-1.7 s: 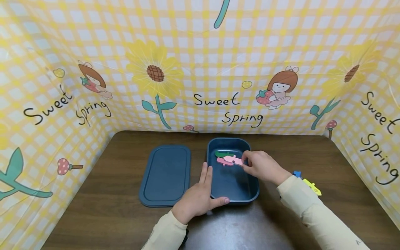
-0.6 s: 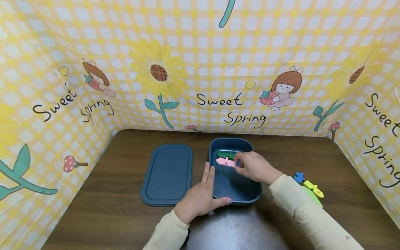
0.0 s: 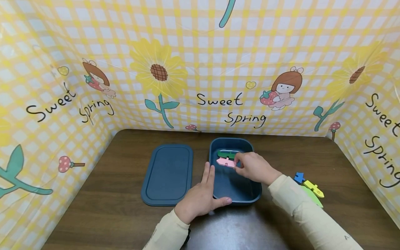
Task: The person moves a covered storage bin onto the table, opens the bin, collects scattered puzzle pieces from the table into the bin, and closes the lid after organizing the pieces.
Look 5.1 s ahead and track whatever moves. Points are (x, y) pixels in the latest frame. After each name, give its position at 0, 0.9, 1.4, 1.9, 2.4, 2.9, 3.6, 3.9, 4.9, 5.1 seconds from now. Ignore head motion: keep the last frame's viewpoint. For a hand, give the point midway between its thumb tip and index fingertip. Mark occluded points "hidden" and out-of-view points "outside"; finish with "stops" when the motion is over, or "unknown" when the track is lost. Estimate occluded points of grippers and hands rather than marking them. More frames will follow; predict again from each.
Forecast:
pale yellow puzzle piece: hidden (286, 182) (286, 182) (286, 182) (286, 182) (287, 184) (278, 182) (278, 182) (272, 166) (267, 164)
right hand: (227, 167) (223, 166) (237, 155) (274, 164) (289, 185) (278, 192) (274, 187) (275, 188) (269, 172) (264, 170)

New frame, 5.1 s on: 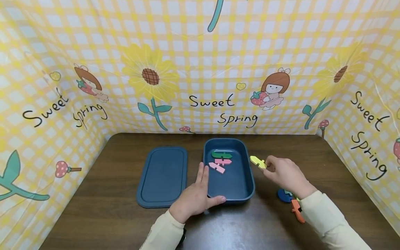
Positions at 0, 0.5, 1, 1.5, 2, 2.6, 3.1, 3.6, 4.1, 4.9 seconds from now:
pale yellow puzzle piece: (258, 162) (244, 162) (238, 162) (234, 163) (231, 164) (231, 163) (230, 165) (231, 169) stops
right hand: (257, 169) (242, 168) (236, 168) (232, 169) (229, 168) (229, 168) (229, 169) (227, 167) (252, 156) (300, 184)

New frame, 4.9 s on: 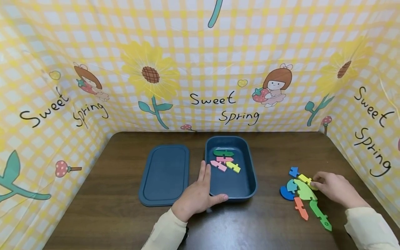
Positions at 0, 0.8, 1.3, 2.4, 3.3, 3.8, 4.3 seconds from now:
bright yellow puzzle piece: (308, 181) (312, 179) (308, 172) (279, 165) (264, 165) (253, 167) (242, 169)
right hand: (302, 182) (309, 184) (305, 178) (277, 172) (263, 171) (252, 173) (241, 174)

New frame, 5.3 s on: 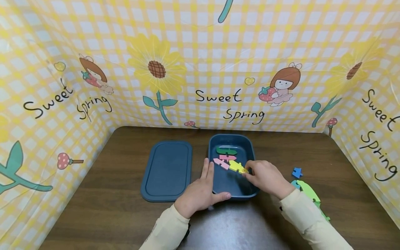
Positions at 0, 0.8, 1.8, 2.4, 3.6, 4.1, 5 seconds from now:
long green curved puzzle piece: (326, 217) (326, 217) (326, 217) (326, 217) (330, 210) (328, 204) (310, 185)
right hand: (237, 173) (236, 172) (268, 165) (306, 182) (326, 216) (325, 208) (307, 188)

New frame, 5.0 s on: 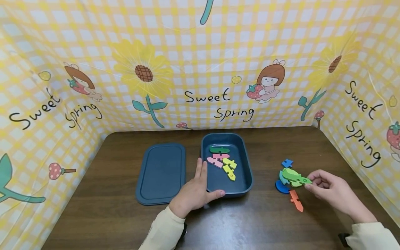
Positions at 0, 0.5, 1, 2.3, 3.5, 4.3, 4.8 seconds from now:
long green curved puzzle piece: (297, 178) (273, 169) (254, 168) (225, 169) (217, 177) stops
right hand: (297, 181) (275, 174) (256, 172) (226, 172) (217, 179) (247, 158) (278, 158)

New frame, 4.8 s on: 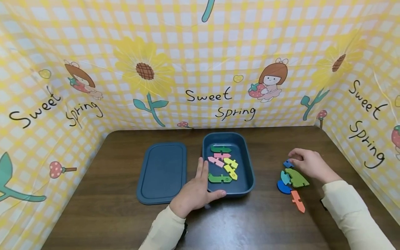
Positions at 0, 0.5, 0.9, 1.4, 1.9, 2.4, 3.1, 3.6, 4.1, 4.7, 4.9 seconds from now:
small blue puzzle piece: (288, 164) (289, 163) (291, 162) (291, 164) (285, 162) (271, 160) (258, 161) (248, 160) (236, 159) (223, 158) (220, 158)
right hand: (279, 158) (284, 163) (286, 164) (286, 166) (279, 164) (267, 164) (254, 164) (243, 162) (232, 161) (219, 160) (217, 161)

